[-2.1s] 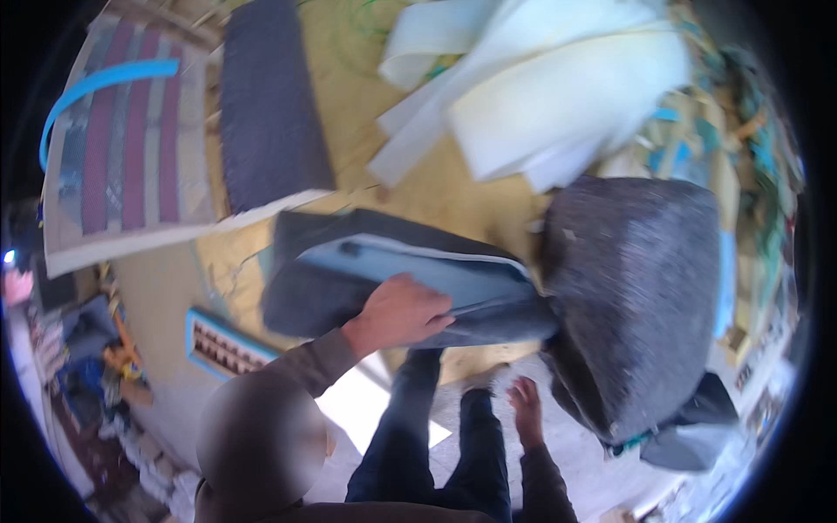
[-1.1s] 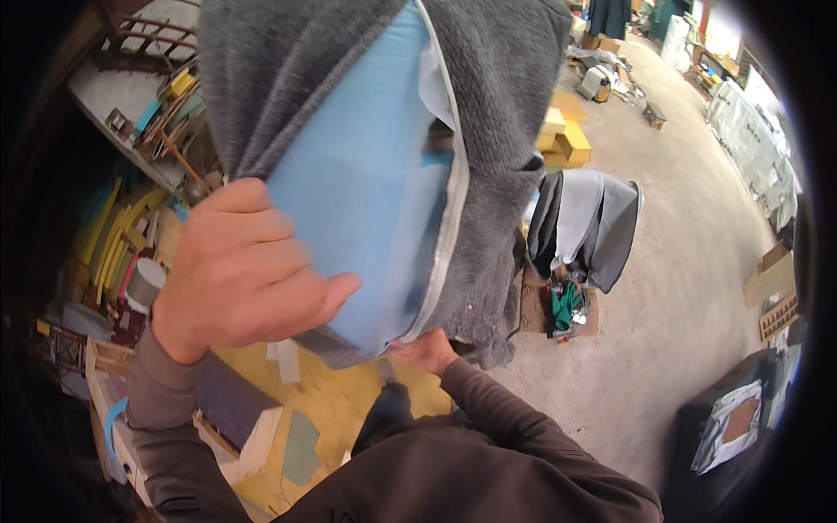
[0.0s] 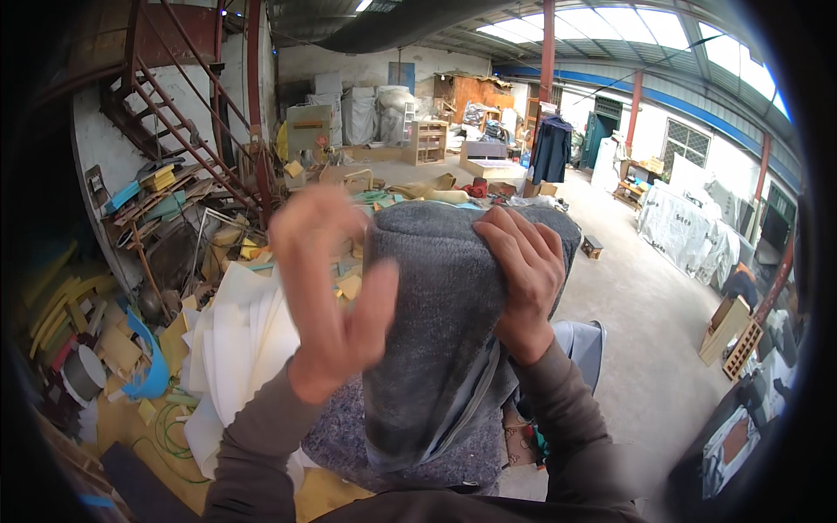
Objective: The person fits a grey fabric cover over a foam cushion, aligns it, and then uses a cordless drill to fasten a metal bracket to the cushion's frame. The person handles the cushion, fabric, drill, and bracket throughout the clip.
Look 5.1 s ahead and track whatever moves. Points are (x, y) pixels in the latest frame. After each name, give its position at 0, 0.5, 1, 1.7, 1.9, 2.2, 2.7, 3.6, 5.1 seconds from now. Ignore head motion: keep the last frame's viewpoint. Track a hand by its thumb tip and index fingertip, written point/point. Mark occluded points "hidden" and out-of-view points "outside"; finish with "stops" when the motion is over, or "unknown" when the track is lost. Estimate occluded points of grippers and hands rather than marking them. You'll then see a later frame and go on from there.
grey fabric-covered foam cushion: (438, 320) (461, 291) (442, 280) (428, 250) (442, 240) (475, 239) (436, 276) (483, 250) (465, 222)
left hand: (448, 312)/(434, 304) (373, 171)/(387, 214) (386, 141)/(370, 199) (414, 138)/(399, 163) (425, 141)/(399, 173) (460, 155)/(412, 189) (529, 147)/(495, 173) (473, 116)/(499, 172) (429, 99)/(399, 163)
right hand: (484, 258)/(482, 226) (479, 273)/(475, 203) (462, 255)/(440, 196) (423, 194)/(419, 173) (438, 208)/(439, 180) (501, 240)/(524, 177) (496, 236)/(516, 182) (519, 314)/(532, 281) (480, 255)/(497, 204)

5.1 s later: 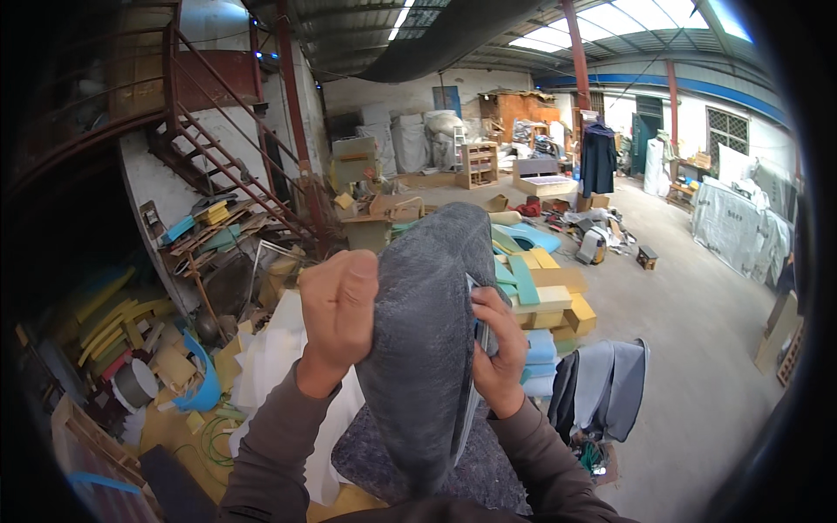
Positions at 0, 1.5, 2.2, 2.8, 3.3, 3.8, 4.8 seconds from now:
grey fabric-covered foam cushion: (425, 333) (402, 349) (406, 346) (449, 355) (482, 357) (472, 363) (458, 349)
left hand: (359, 254)/(354, 299) (388, 367)/(329, 304) (298, 263)/(360, 315) (426, 203)/(468, 242) (459, 182)/(475, 233) (482, 234)/(483, 256) (406, 278)/(445, 304)
right hand: (464, 343)/(473, 302) (411, 338)/(362, 314) (418, 332)/(415, 291) (473, 327)/(467, 295) (508, 311)/(514, 270) (515, 287)/(533, 239) (512, 292)/(523, 246)

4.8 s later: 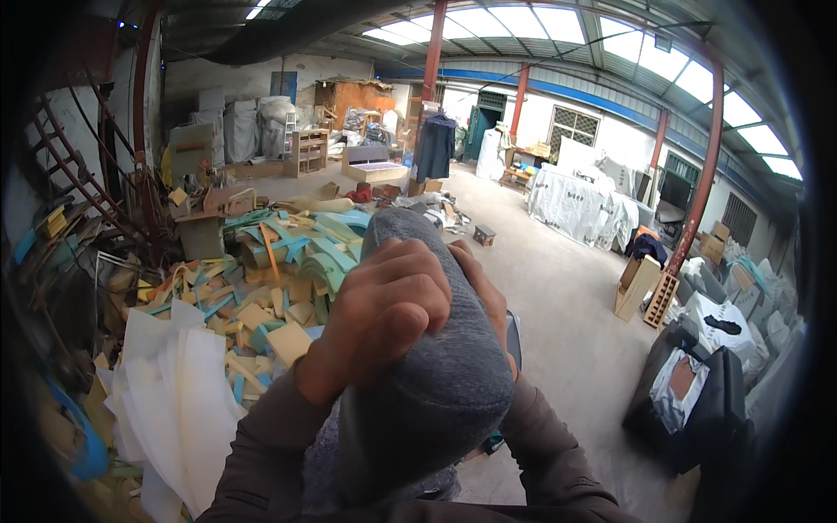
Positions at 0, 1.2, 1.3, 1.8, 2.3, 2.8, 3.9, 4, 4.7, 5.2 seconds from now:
grey fabric-covered foam cushion: (425, 366) (369, 380) (371, 385) (377, 389) (361, 378) (311, 360) (246, 390) (246, 390) (194, 403) (323, 447)
left hand: (413, 311)/(417, 325) (348, 340)/(296, 330) (340, 341)/(307, 352) (308, 303)/(284, 341) (284, 309)/(268, 347) (258, 294)/(228, 335) (232, 277)/(188, 251) (230, 279)/(189, 250) (309, 490)/(284, 483) (236, 420)/(240, 422)
right hand: (441, 293)/(449, 246) (362, 335)/(326, 270) (355, 325)/(311, 269) (321, 331)/(289, 300) (315, 314)/(309, 304) (363, 372)/(371, 330) (351, 444)/(336, 427) (352, 448)/(338, 430) (304, 358)/(299, 372) (314, 374)/(313, 382)

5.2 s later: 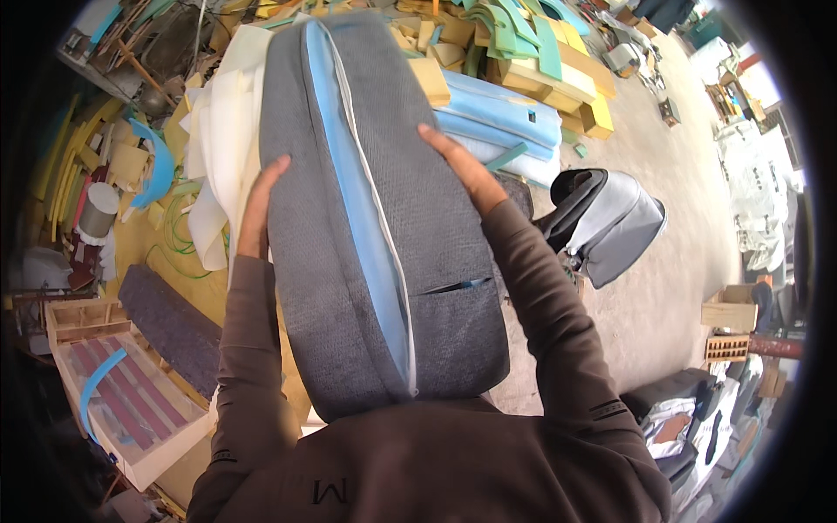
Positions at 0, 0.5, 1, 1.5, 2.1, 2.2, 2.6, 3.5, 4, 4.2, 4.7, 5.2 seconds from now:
grey fabric-covered foam cushion: (379, 222) (389, 277) (385, 268) (383, 257) (384, 246) (383, 248) (382, 249) (387, 273) (393, 260) (388, 228) (449, 30) (439, 76)
left hand: (279, 154)/(293, 154) (318, 252)/(320, 244) (347, 287)/(351, 247) (389, 254)/(401, 251) (386, 256)/(390, 245) (384, 262)/(379, 258) (409, 293)/(382, 303) (344, 342)/(316, 307) (306, 306)/(286, 247) (249, 229)/(228, 156) unknown
right hand: (419, 122)/(415, 131) (429, 238)/(439, 239) (439, 321)/(453, 294) (446, 323)/(470, 282) (462, 319)/(440, 292) (462, 318)/(439, 292) (448, 317)/(433, 298) (451, 336)/(458, 321) (500, 288)/(498, 255) (566, 219)/(540, 177) unknown

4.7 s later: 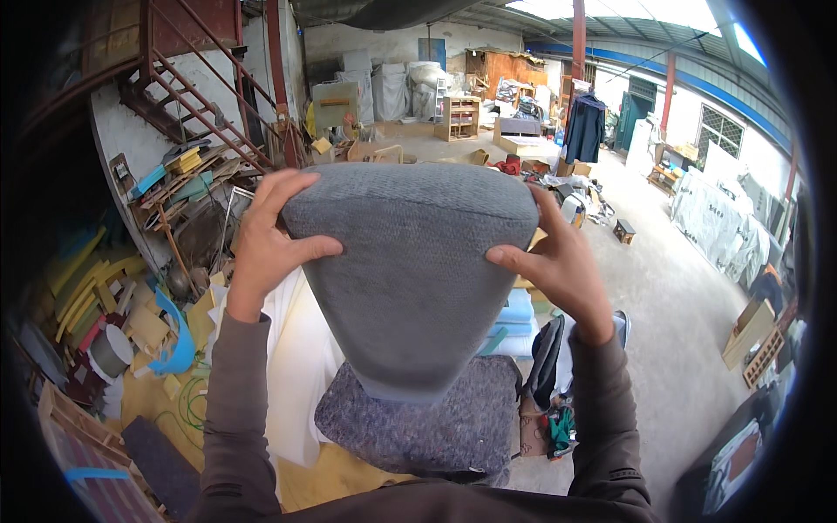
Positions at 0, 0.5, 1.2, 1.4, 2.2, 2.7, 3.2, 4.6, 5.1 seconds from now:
grey fabric-covered foam cushion: (412, 268) (409, 280) (385, 274) (414, 272) (432, 256) (409, 263) (407, 268) (344, 343) (355, 316)
left hand: (342, 250)/(313, 172) (347, 270)/(338, 238) (369, 163)/(361, 181) (403, 150)/(403, 153) (371, 331)/(358, 321) (375, 312)/(353, 301) (361, 194)/(355, 163) (333, 168)/(293, 207) (339, 143)/(308, 187)
right hand: (488, 257)/(522, 191) (495, 280)/(502, 242) (454, 241)/(455, 222) (473, 178)/(452, 138) (449, 107)/(398, 132) (326, 147)/(327, 156) (362, 122)/(342, 149) (365, 308)/(353, 280) (389, 271)/(383, 258)

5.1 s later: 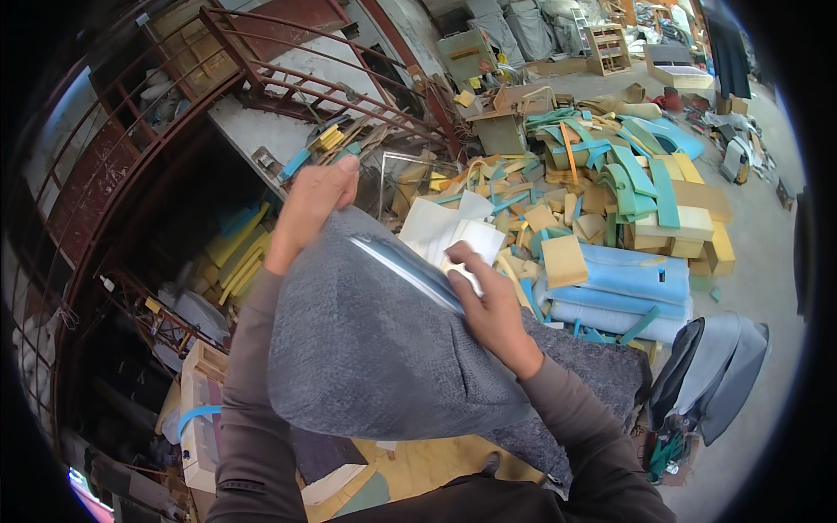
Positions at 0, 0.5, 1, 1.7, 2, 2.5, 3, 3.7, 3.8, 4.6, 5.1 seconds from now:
grey fabric-covered foam cushion: (386, 333) (442, 350) (450, 351) (452, 291) (429, 292) (356, 357) (391, 392) (520, 400) (527, 404) (543, 408) (543, 408)
green work glove: (663, 455) (663, 455) (663, 455) (663, 455) (663, 455) (663, 455) (663, 455) (663, 455) (663, 455) (634, 470) (598, 500)
left hand: (347, 156)/(334, 205) (450, 266)/(442, 281) (475, 223)/(439, 256) (382, 279)/(421, 246) (330, 227)/(357, 246) (203, 327)/(222, 326) (236, 372)/(245, 374) (435, 374)/(430, 357) (439, 377)/(434, 359) (627, 482)/(620, 481) (576, 505)/(580, 500)
right hand: (446, 278)/(448, 260) (506, 322)/(499, 318) (488, 297)/(472, 290) (460, 380)/(549, 292) (433, 384)/(518, 314) (529, 400)/(542, 401) (535, 384)/(534, 392) (598, 450)/(613, 453) (607, 462)/(617, 461) (636, 479)/(634, 483) (591, 505)/(573, 520)

